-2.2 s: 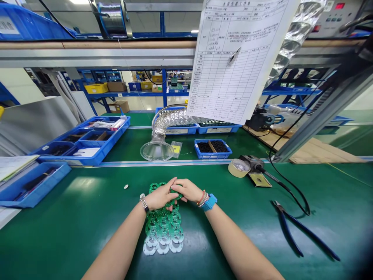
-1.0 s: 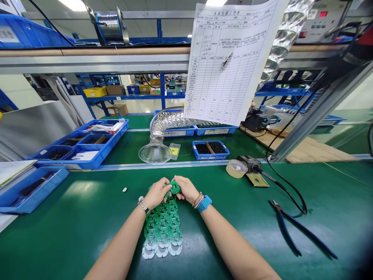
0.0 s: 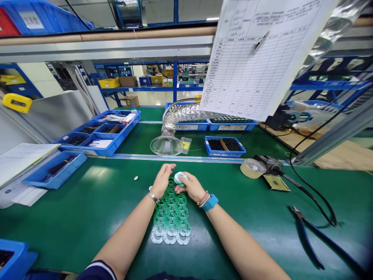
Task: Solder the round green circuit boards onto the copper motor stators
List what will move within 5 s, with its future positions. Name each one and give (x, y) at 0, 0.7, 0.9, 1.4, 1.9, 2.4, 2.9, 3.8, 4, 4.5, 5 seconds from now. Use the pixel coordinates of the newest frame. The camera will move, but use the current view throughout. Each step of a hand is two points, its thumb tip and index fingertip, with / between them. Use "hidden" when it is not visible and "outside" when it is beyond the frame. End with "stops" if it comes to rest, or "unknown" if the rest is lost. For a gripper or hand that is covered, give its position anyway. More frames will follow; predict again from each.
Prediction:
small bunch of round green circuit boards: (181, 178) (203, 168) (204, 171) stops
stack of green circuit board panels: (171, 213) (171, 213) (171, 213) (167, 204) (180, 180) (170, 177) (169, 181) (172, 185) stops
left hand: (170, 168)/(173, 168) (160, 195)/(157, 189) (162, 203)/(160, 199) (155, 192)/(151, 185) (166, 172)/(171, 169) (161, 175)/(160, 166) (157, 175)/(157, 169) (159, 176)/(161, 171) (159, 176)/(160, 171) (160, 176)/(162, 170) (161, 178)/(163, 173)
right hand: (180, 175)/(179, 175) (201, 168)/(203, 165) (187, 192)/(186, 189) (182, 192)/(181, 188) (187, 173)/(186, 168) (183, 170)/(182, 173) (183, 172)/(179, 169) (183, 172)/(190, 178) (184, 172)/(190, 178) (182, 174)/(184, 173) (178, 178)/(182, 169)

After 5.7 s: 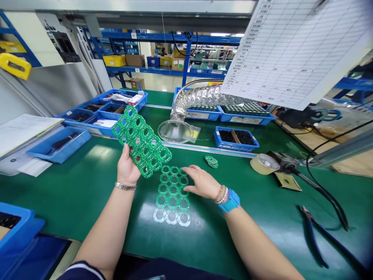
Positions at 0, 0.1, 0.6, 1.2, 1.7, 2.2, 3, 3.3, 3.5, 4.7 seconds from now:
stack of green circuit board panels: (142, 142) (142, 143) (142, 142) (147, 145) (152, 147) (173, 162) (177, 169) (178, 170) (178, 170) (177, 178)
left hand: (126, 143)/(135, 138) (127, 143)/(136, 138) (128, 144)/(134, 139) (132, 145)/(139, 140) (138, 146)/(144, 142) (158, 154)/(158, 152) (175, 165)/(177, 163) (178, 167)/(179, 168) (180, 168)/(180, 169) (176, 167)/(176, 172)
right hand: (186, 189)/(181, 170) (183, 195)/(178, 171) (176, 204)/(173, 176) (175, 204)/(172, 177) (175, 205)/(172, 177) (197, 160)/(193, 156) (188, 165)/(187, 171) (186, 167)/(186, 172) (186, 166)/(186, 174) (181, 171)/(179, 173)

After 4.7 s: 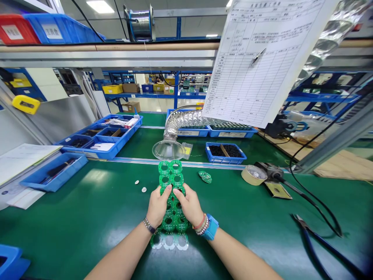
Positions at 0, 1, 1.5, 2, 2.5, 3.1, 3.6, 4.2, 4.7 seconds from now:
stack of green circuit board panels: (172, 196) (171, 195) (173, 200) (183, 210) (242, 237) (238, 231) (226, 224) (223, 224) (223, 219)
stack of green ring boards: hidden hidden hidden hidden hidden hidden (262, 230) (219, 188) (219, 188)
left hand: (171, 186)/(172, 190) (171, 185)/(171, 192) (163, 181)/(172, 182) (194, 208)/(195, 203) (233, 244)/(232, 232) (227, 231)/(222, 226) (223, 228)/(216, 225) (220, 227)/(214, 224) (220, 224)/(214, 223)
right hand: (175, 189)/(174, 191) (174, 187)/(175, 192) (174, 188)/(173, 183) (201, 203)/(201, 184) (259, 247)/(257, 243) (257, 239)/(254, 237) (253, 221)/(250, 220) (228, 202)/(224, 196) (235, 222)/(232, 222)

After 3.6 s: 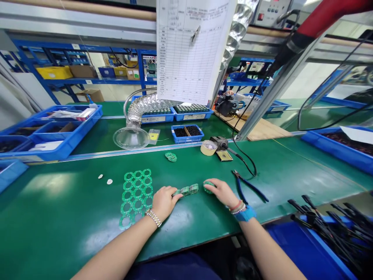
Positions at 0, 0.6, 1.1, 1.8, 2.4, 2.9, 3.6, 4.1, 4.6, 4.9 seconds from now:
stack of green circuit board panels: (184, 191) (183, 191) (182, 188) (179, 190) (177, 187) (174, 191) (170, 192) hidden hidden hidden
stack of green ring boards: (209, 187) (180, 165) stops
left hand: (181, 195)/(177, 194) (179, 195)/(176, 194) (180, 193)/(176, 193) (179, 194)/(177, 193) (177, 191)/(175, 190) (172, 195)/(175, 192) (167, 195)/(168, 191) (162, 167)/(163, 170) (152, 166)/(153, 161) (124, 187)/(123, 182)
right hand: (203, 183)/(202, 183) (185, 174)/(183, 170) (191, 187)/(190, 188) (182, 193)/(179, 189) (179, 184)/(178, 184) (168, 168)/(166, 164) (171, 195)/(171, 192) (175, 175)/(176, 176) (175, 174)/(174, 169) (155, 185)/(152, 182)

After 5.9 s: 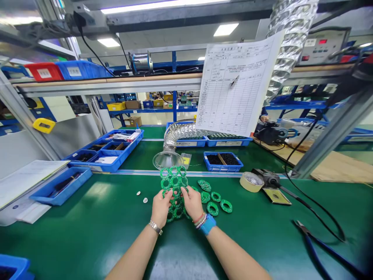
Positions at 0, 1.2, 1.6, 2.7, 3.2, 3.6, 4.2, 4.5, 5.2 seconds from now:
green circuit board panel: (175, 194) (176, 200) (177, 198) (174, 206) (186, 219) (184, 214) (180, 215) (175, 217) (168, 216)
left hand: (172, 189)/(171, 192) (174, 193)/(175, 197) (170, 190)/(172, 196) (174, 196)/(178, 195) (179, 226)/(178, 224) (180, 218)/(176, 219) (178, 220)/(174, 218) (169, 221)/(164, 223) (168, 222)/(164, 224)
right hand: (183, 186)/(186, 194) (176, 194)/(176, 198) (181, 190)/(181, 197) (179, 200)/(175, 198) (194, 221)/(189, 215) (189, 214)/(188, 214) (183, 215)/(180, 215) (181, 217)/(180, 216) (173, 215)/(169, 214)

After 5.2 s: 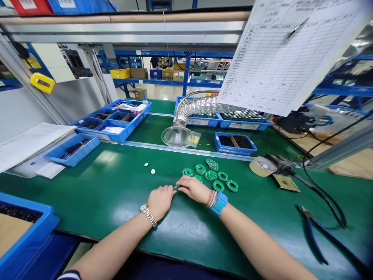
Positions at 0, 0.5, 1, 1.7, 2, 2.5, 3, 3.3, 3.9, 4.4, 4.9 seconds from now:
green circuit board panel: (175, 187) (176, 188) (196, 188) hidden hidden hidden hidden hidden hidden hidden hidden
small white disc: (153, 171) (153, 171) (153, 171) (153, 171) (153, 171) (165, 172) (181, 172) (183, 177) (184, 176) (180, 182) (180, 186)
left hand: (175, 193)/(170, 193) (173, 188)/(170, 192) (194, 187)/(191, 192) (197, 173)/(197, 176) (197, 172)/(196, 171) (155, 173)/(153, 174) (183, 171)/(180, 167) (183, 176)/(181, 176) (181, 173)/(182, 173) (181, 180)/(182, 179) (186, 184)/(179, 180)
right hand: (179, 187)/(176, 186) (183, 189)/(183, 190) (196, 191)/(197, 189) (201, 177)/(199, 176) (204, 176)/(204, 172) (199, 182)/(194, 175) (186, 178)/(183, 169) (185, 180)/(181, 175) (186, 178)/(183, 174) (181, 187)/(183, 181) (181, 188)/(180, 182)

